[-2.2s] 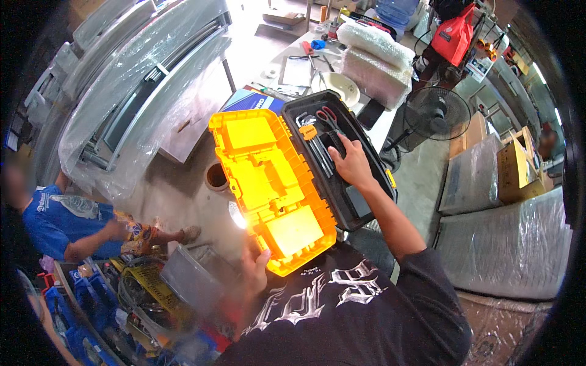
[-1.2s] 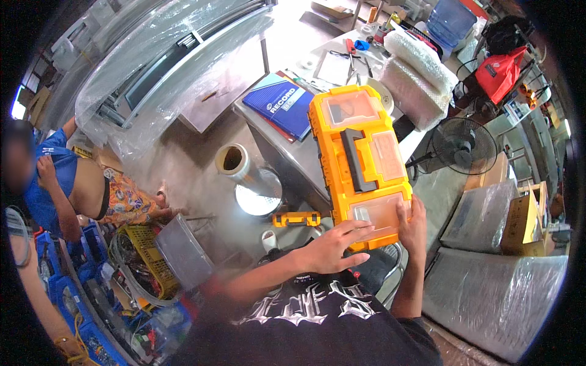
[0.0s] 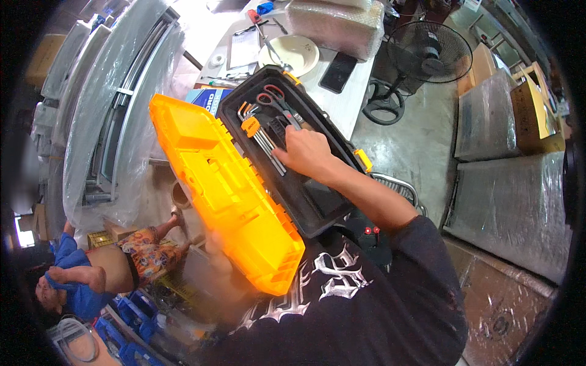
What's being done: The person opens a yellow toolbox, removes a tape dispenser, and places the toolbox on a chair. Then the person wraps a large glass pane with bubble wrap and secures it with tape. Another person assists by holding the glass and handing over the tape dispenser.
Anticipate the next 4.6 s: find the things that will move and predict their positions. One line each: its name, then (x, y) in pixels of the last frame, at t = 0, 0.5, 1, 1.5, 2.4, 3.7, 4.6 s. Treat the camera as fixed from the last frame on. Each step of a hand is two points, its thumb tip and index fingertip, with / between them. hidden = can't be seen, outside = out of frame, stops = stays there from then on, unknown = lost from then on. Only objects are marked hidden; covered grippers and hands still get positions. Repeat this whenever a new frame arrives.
yellow and black toolbox: (258, 178) (255, 184) (260, 179) (270, 174) (263, 175) stops
black tool tray with scissors and hex keys: (289, 151) (358, 123) (385, 149) (385, 153) (392, 162) (351, 148) (333, 128)
small clear plastic bag: hidden (314, 164) (314, 164) (314, 164) (314, 164) (248, 112) (253, 135)
adjustable wrench with black and orange handle: hidden (294, 145) (294, 145) (294, 145) (309, 127) (293, 136) (293, 136)
left hand: (210, 232)/(214, 200) (199, 243)/(187, 210) (212, 238)/(201, 221) (220, 234)/(217, 225) (320, 155)/(323, 122) (282, 134)/(270, 125) (343, 184)/(349, 160)
right hand: (278, 149)/(296, 143) (349, 109)/(361, 101) (390, 142)/(398, 140) (388, 145)/(397, 144) (399, 155)/(405, 155) (357, 137)/(368, 130) (324, 115)/(337, 107)

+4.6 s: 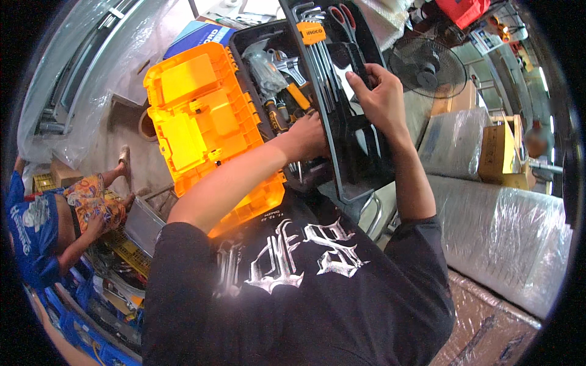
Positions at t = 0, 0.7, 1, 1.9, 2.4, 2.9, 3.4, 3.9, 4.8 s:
yellow and black toolbox: (249, 124) (249, 124) (250, 120) (248, 127) (269, 111) (302, 97) (291, 100) (305, 94) (251, 122)
black tool tray with scissors and hex keys: (346, 91) (296, 103) (294, 103) (293, 107) (290, 96) (290, 96) (290, 96) (290, 96) (312, 101)
left hand: (327, 151)/(338, 131) (174, 190)/(158, 174) (191, 192)/(179, 178) (200, 200)/(179, 174) (286, 200)/(231, 133) (287, 114)/(259, 82) (302, 85)/(292, 43) (274, 33)/(240, 15) (182, 140)/(161, 139)
right hand: (348, 75)/(358, 75) (294, 85)/(307, 82) (292, 88)/(304, 87) (292, 86)/(305, 83) (317, 78)/(326, 71) (387, 99)/(373, 94) (333, 94)/(328, 78) (329, 120)/(304, 68) (312, 86)/(320, 78)

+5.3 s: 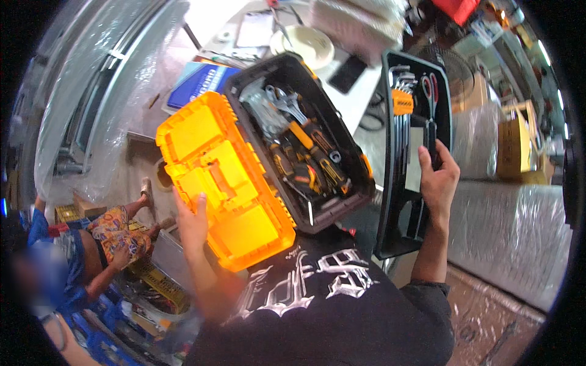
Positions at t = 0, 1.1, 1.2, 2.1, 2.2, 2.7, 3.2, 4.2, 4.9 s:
black tool tray with scissors and hex keys: (414, 154) (415, 186) (415, 185) (411, 177) (410, 175) (407, 173) (407, 176) (408, 176) (375, 145)
yellow and black tape measure: (307, 176) (306, 179) (306, 179) (273, 83) (278, 85) (301, 143) (301, 166) (287, 146) (294, 142)
left hand: (199, 195)/(173, 184) (299, 194)/(300, 165) (301, 193)/(303, 167) (286, 87)/(257, 72) (289, 90)/(263, 74) (301, 153)/(299, 124) (285, 185)/(278, 159) (290, 150)/(293, 121) (231, 168)/(219, 155)
right hand: (422, 148)/(431, 140) (428, 184)/(428, 182) (428, 184)/(427, 182) (423, 176)/(423, 172) (420, 174)/(420, 171) (422, 172)/(420, 167) (422, 177)/(421, 172) (422, 178)/(422, 172) (383, 135)/(386, 122)

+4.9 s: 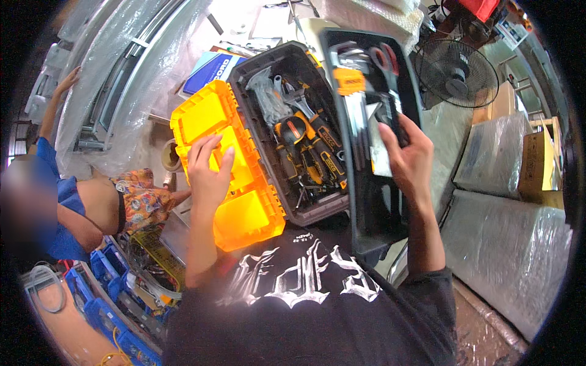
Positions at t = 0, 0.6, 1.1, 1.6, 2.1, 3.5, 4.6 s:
yellow and black toolbox: (263, 148) (263, 148) (255, 154) (279, 141) (303, 129) (299, 132) (295, 131)
black tool tray with scissors and hex keys: (375, 139) (303, 129) (302, 131) (326, 125) hidden hidden hidden
left hand: (229, 152)/(218, 139) (225, 222)/(206, 214) (210, 235)/(193, 218) (281, 276)/(265, 211) (290, 161)/(255, 127) (275, 156)/(266, 130) (280, 161)/(249, 125)
right hand: (382, 127)/(388, 115) (294, 113)/(307, 99) (294, 116)/(306, 104) (382, 91)/(372, 92) (362, 120)/(358, 108) (357, 168)/(353, 159) (364, 162)/(358, 159)

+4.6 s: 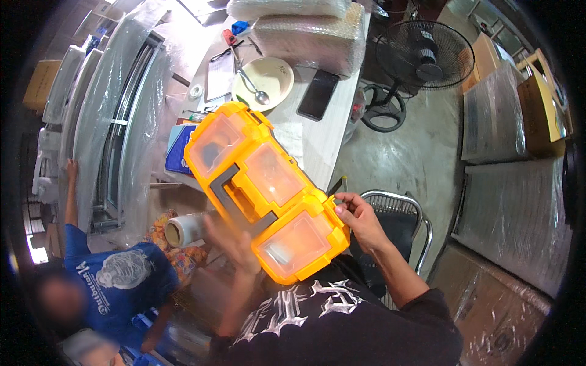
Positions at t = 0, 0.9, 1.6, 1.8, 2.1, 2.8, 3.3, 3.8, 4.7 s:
left hand: (248, 238)/(215, 211) (348, 231)/(342, 211) (347, 228)/(343, 211) (313, 201)/(307, 183) (259, 146)/(244, 119) (263, 134)/(250, 112) (253, 113)/(248, 90) (246, 115)/(249, 95) (250, 121)/(259, 108)
right hand: (336, 207)/(333, 202) (346, 201)/(340, 203) (312, 138)/(304, 148) (269, 114)/(267, 131) (261, 107)/(265, 114) (271, 110)/(270, 109) (265, 109)/(263, 113) (267, 112)/(263, 115) (265, 108)/(262, 109)

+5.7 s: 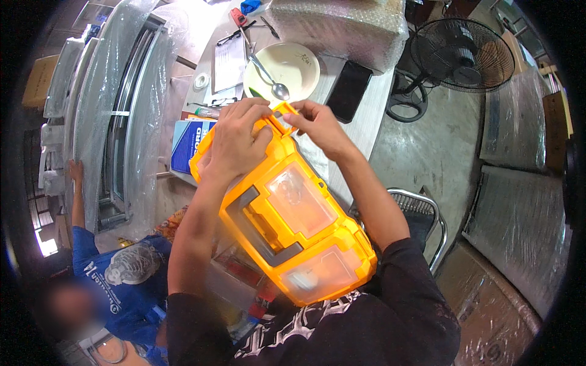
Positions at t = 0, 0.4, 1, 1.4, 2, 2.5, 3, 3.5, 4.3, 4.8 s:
yellow and black toolbox: (285, 205) (285, 205) (285, 205) (284, 206) (284, 215) (277, 221) (285, 229) (423, 280) (399, 296) (408, 278)
left hand: (264, 128)/(269, 106) (264, 123)/(268, 114) (267, 122)/(270, 117) (267, 120)/(271, 116) (256, 107)/(258, 102) (199, 256)/(213, 244) (216, 277)/(228, 274) (333, 265)/(328, 258) (332, 190)/(333, 179) (347, 182)/(348, 179)
right hand: (284, 114)/(280, 114) (280, 128)/(271, 120) (287, 118)/(277, 123) (281, 115)/(262, 117) (292, 208)/(308, 173) (252, 217)/(268, 188) (286, 218)/(303, 229) (423, 311)/(429, 306) (398, 312)/(397, 315) (401, 291)/(403, 294)

